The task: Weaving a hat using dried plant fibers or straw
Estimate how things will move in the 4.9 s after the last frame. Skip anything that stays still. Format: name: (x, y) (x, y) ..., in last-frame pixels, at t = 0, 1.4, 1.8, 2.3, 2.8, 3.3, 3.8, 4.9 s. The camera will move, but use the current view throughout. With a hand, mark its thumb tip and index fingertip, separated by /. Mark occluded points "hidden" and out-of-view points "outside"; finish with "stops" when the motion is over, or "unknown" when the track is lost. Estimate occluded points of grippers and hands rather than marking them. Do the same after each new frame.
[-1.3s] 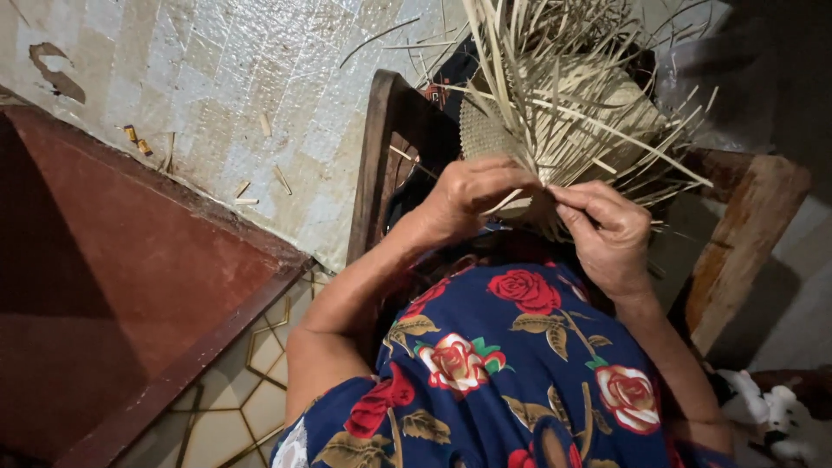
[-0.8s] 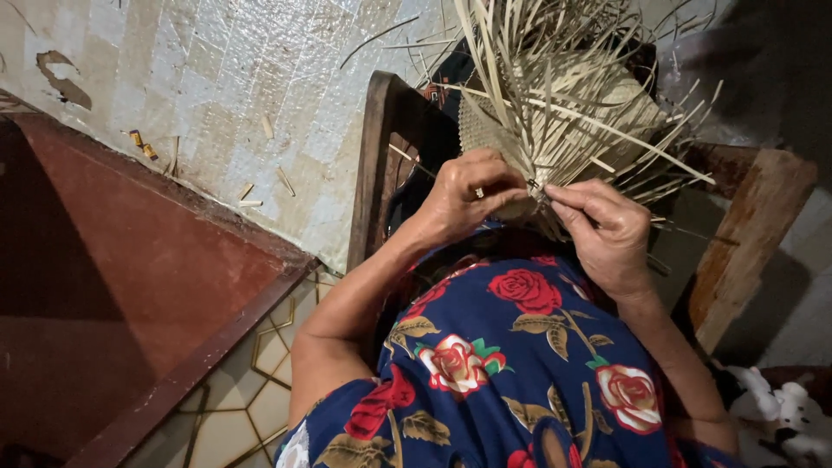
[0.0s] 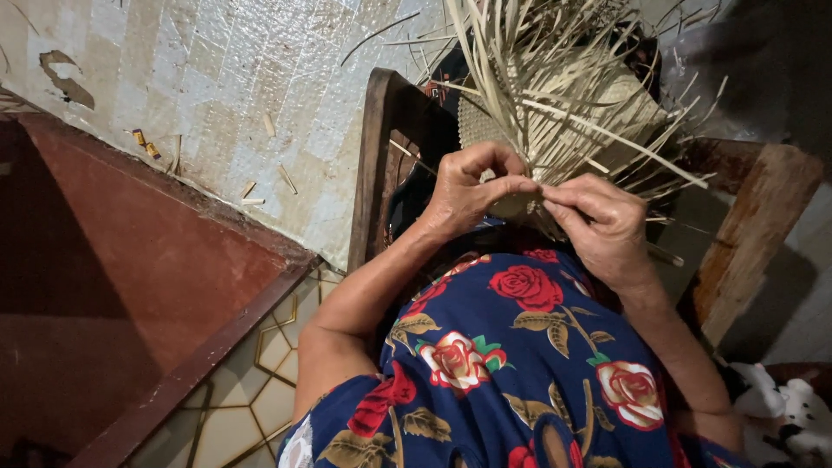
left hand: (536, 184)/(526, 171) (531, 157)/(522, 161) (552, 192)/(538, 173) (513, 161)/(511, 182) (520, 163)/(518, 182) (520, 162)/(519, 182) (530, 176)/(527, 190) (535, 170)/(525, 195)
right hand: (543, 199)/(538, 193) (608, 240)/(575, 210) (625, 218)/(625, 188) (567, 198)/(548, 177) (562, 195)/(540, 178) (558, 194)/(539, 178) (562, 198)/(537, 187) (557, 201)/(550, 191)

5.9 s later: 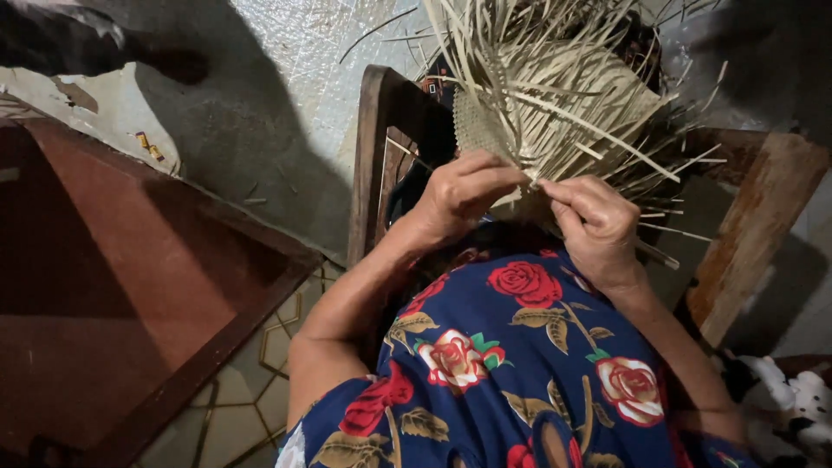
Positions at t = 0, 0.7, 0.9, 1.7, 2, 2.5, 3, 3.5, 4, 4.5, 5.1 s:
left hand: (516, 180)/(524, 179) (525, 181)/(520, 177) (525, 183)/(519, 175) (525, 175)/(518, 172) (537, 179)/(525, 165) (536, 180)/(517, 182) (534, 168)/(518, 174) (539, 164)/(507, 181) (522, 143)/(507, 149) (511, 144)/(496, 165) (516, 146)/(503, 169)
right hand: (550, 195)/(541, 186) (542, 191)/(534, 184) (542, 190)/(535, 182) (541, 189)/(536, 181) (545, 185)/(535, 181) (545, 180)/(534, 169) (573, 205)/(542, 182) (656, 228)/(664, 210) (548, 198)/(530, 180) (556, 189)/(536, 169) (561, 193)/(533, 174)

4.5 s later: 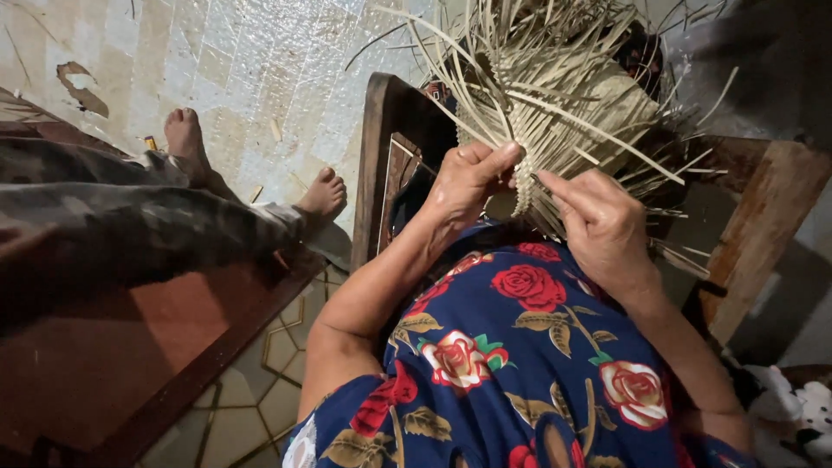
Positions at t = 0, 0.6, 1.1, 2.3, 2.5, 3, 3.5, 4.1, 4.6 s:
left hand: (514, 149)/(499, 170) (519, 151)/(506, 174) (522, 157)/(508, 177) (526, 169)/(514, 189) (529, 168)/(520, 188) (510, 156)/(518, 171) (508, 153)/(515, 161) (513, 179)/(527, 174) (516, 178)/(515, 171)
right hand: (558, 193)/(538, 174) (564, 198)/(535, 179) (560, 198)/(529, 181) (544, 197)/(537, 184) (544, 197)/(539, 185) (549, 192)/(547, 180) (545, 193)/(541, 185) (555, 198)/(548, 196) (554, 196)/(546, 191)

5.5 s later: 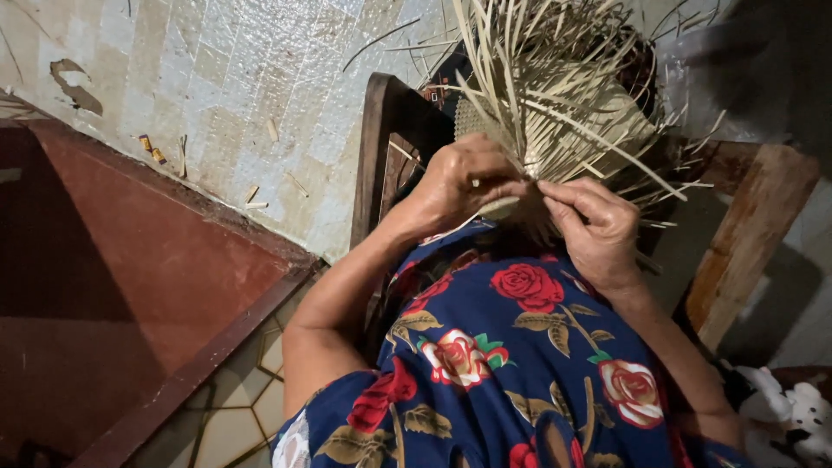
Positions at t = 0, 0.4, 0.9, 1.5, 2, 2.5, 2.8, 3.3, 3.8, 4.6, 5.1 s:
left hand: (532, 194)/(522, 185) (522, 190)/(514, 179) (527, 188)/(519, 181) (524, 188)/(516, 179) (531, 186)/(520, 176) (523, 197)/(510, 190) (534, 180)/(524, 179) (520, 165)/(513, 169) (538, 189)/(524, 171) (514, 165)/(512, 186) (523, 172)/(518, 189)
right hand: (547, 196)/(535, 189) (536, 198)/(528, 186) (537, 192)/(530, 183) (539, 192)/(536, 185) (540, 194)/(532, 187) (540, 187)/(532, 171) (551, 193)/(530, 176) (581, 224)/(545, 198) (599, 209)/(592, 181) (552, 200)/(530, 182) (558, 201)/(529, 182)

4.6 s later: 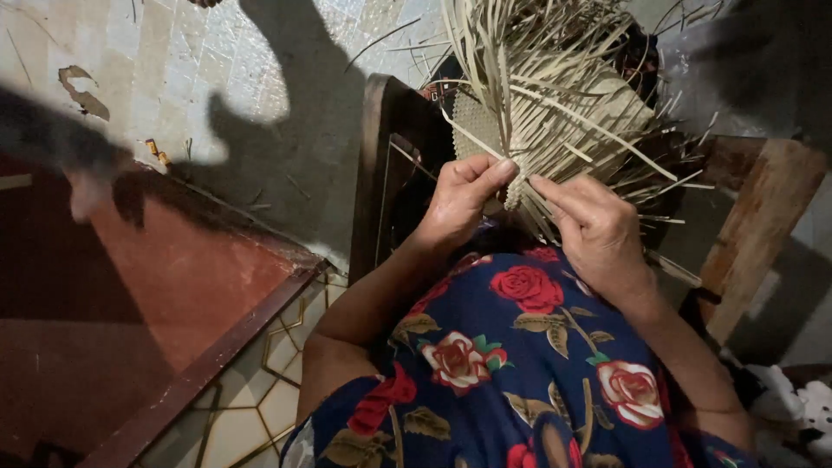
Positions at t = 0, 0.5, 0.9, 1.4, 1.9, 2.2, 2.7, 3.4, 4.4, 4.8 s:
left hand: (513, 163)/(511, 185) (521, 171)/(517, 188) (525, 169)/(519, 191) (526, 171)/(511, 198) (498, 172)/(494, 167) (524, 195)/(524, 185) (522, 187)/(512, 180) (520, 192)/(516, 180) (521, 190)/(503, 188) (520, 171)/(509, 171)
right hand: (551, 198)/(528, 180) (557, 199)/(527, 180) (545, 196)/(530, 177) (543, 202)/(536, 186) (539, 198)/(531, 189) (540, 200)/(532, 193) (540, 198)/(532, 189) (533, 196)/(528, 187) (533, 190)/(525, 178) (562, 208)/(532, 182)

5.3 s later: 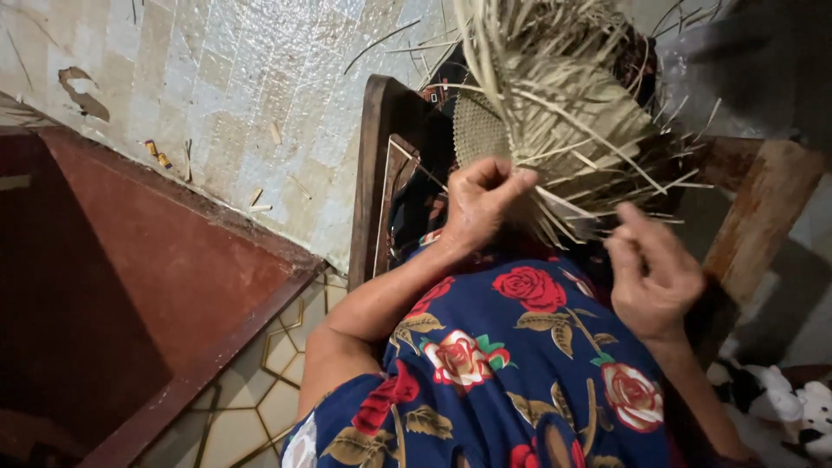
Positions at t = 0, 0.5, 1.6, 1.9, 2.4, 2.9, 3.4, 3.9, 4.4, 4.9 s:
left hand: (532, 174)/(509, 192) (521, 156)/(506, 161) (534, 162)/(521, 187) (524, 163)/(511, 187) (532, 165)/(519, 188) (512, 164)/(510, 165) (536, 180)/(536, 173) (528, 185)/(519, 177) (530, 178)/(527, 176) (525, 172)/(522, 169)
right hand: (618, 235)/(628, 211) (546, 204)/(531, 183) (558, 198)/(533, 188) (544, 196)/(530, 180) (545, 195)/(540, 183) (546, 192)/(538, 184) (543, 193)/(540, 189) (546, 192)/(536, 184) stops

